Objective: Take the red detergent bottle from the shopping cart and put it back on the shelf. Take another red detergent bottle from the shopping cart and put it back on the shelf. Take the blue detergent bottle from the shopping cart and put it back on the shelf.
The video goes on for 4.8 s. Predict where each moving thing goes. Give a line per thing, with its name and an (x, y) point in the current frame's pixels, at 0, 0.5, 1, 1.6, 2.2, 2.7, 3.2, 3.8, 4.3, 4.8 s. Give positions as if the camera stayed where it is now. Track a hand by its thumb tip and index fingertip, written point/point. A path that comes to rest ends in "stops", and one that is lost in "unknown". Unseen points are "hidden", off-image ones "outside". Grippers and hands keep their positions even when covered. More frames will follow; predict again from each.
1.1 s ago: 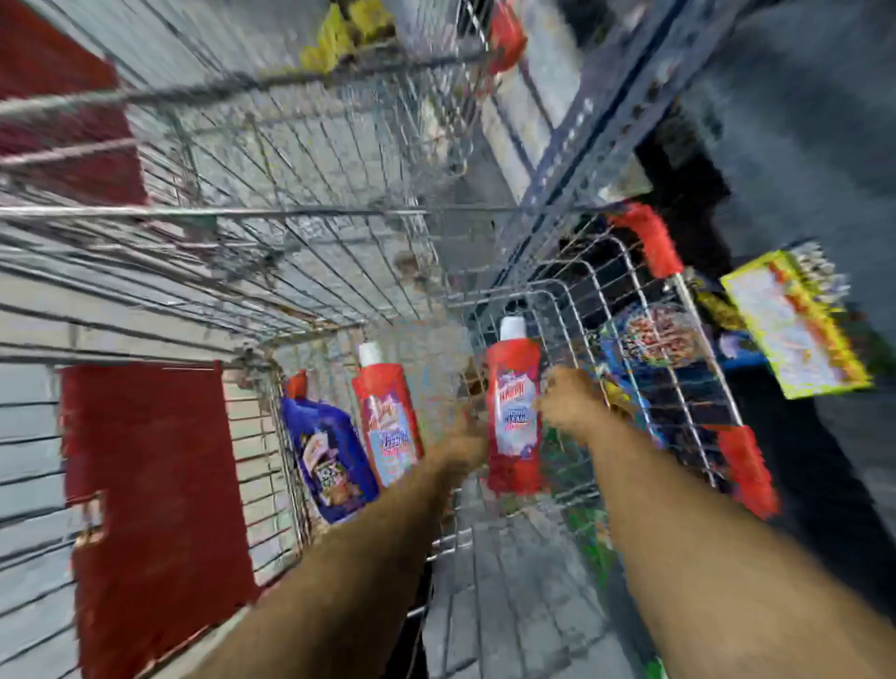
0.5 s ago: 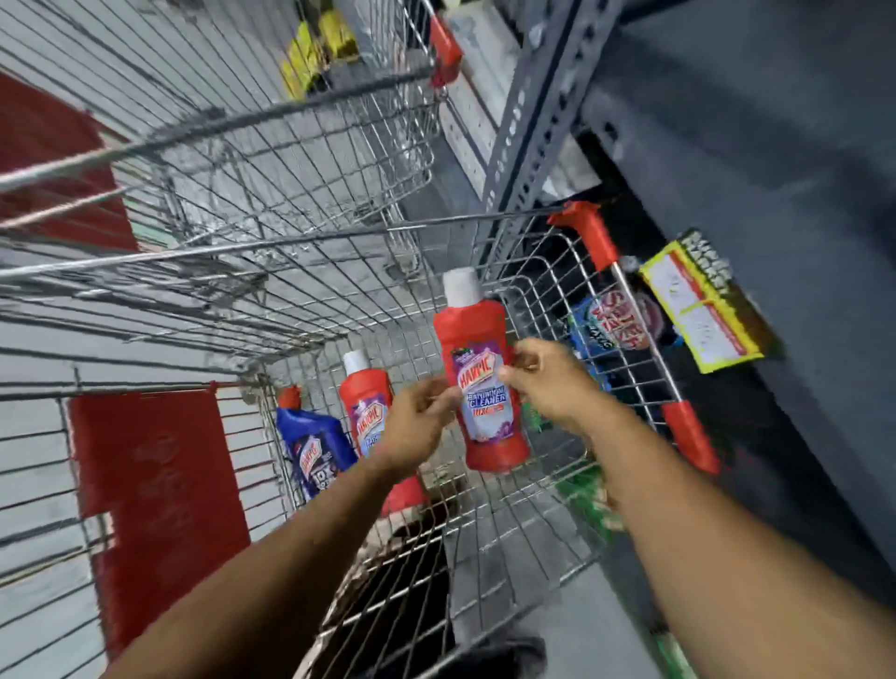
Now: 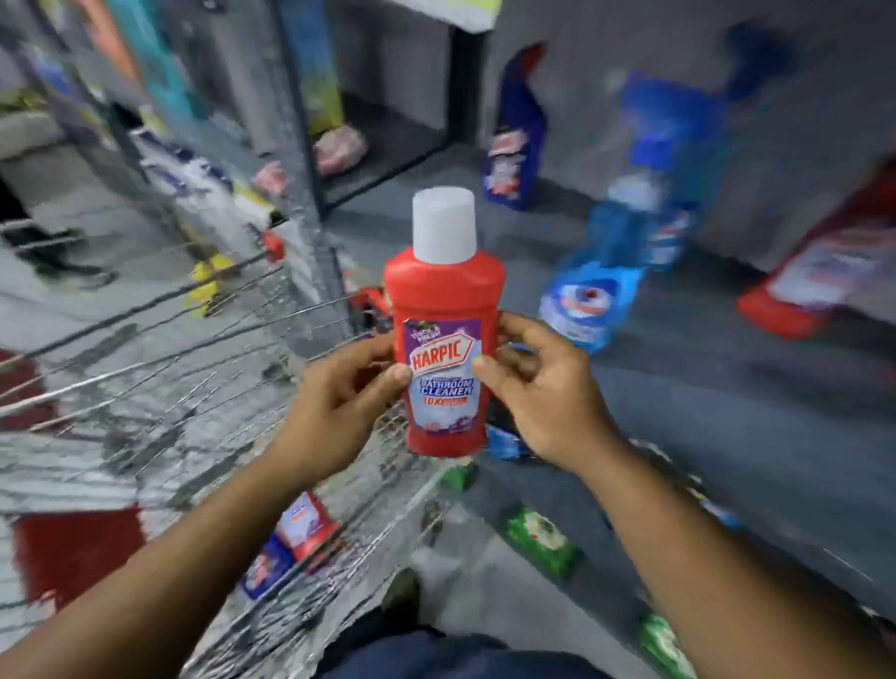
red Harpic bottle with white cap: (444, 336) outside outside stops
red Harpic bottle with white cap: (304, 524) (304, 524) (304, 524) (304, 524) (317, 519) (311, 418) (696, 361) (847, 451) stops
dark blue Harpic bottle with orange cap: (266, 567) (266, 567) (266, 567) (266, 567) (266, 567) (266, 567) (266, 567) (266, 567) (266, 567) (262, 537)
left hand: (406, 369)/(425, 347) outside outside (252, 438)/(258, 444) (285, 474)/(280, 477) (263, 388)/(269, 389) (742, 371)/(762, 331) (873, 410)/(880, 357) (230, 400)/(234, 406) (234, 495)/(222, 498)
right hand: (469, 366)/(470, 321) outside outside (371, 415)/(362, 407) (324, 547)/(328, 526) (328, 452)/(322, 417) (707, 461)/(755, 399) outside (352, 465)/(343, 435) (273, 557)/(286, 539)

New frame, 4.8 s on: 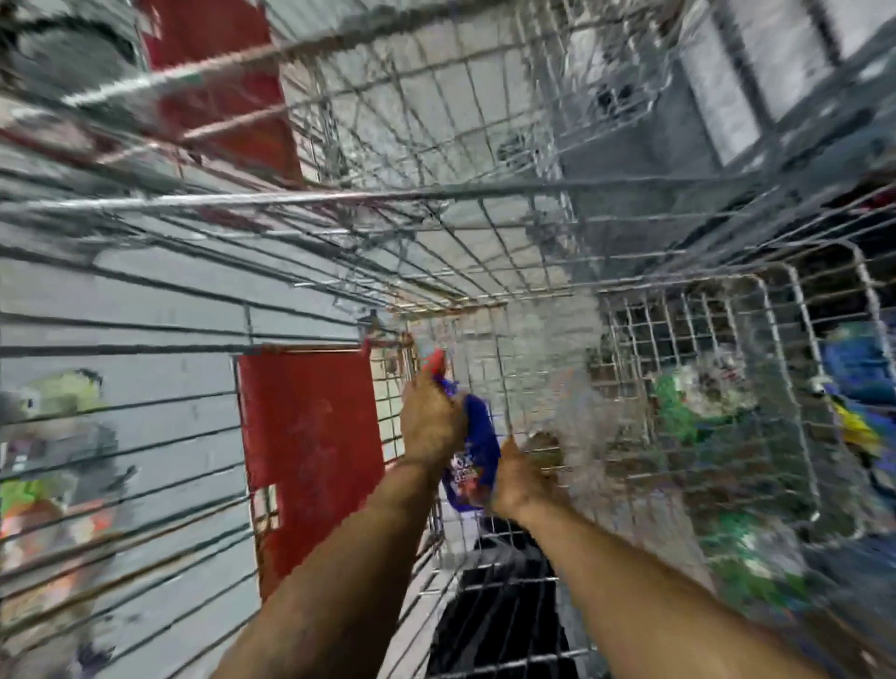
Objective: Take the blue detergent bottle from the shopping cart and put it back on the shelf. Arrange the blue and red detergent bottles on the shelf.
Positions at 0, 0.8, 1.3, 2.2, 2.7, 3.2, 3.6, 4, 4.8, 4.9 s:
dark blue Harpic bottle with orange cap: (469, 441) (562, 454) hidden hidden hidden hidden hidden hidden hidden hidden
left hand: (462, 392)/(443, 379) (532, 368)/(512, 376) unknown
right hand: (482, 485)/(495, 459) (582, 541)/(589, 452) unknown

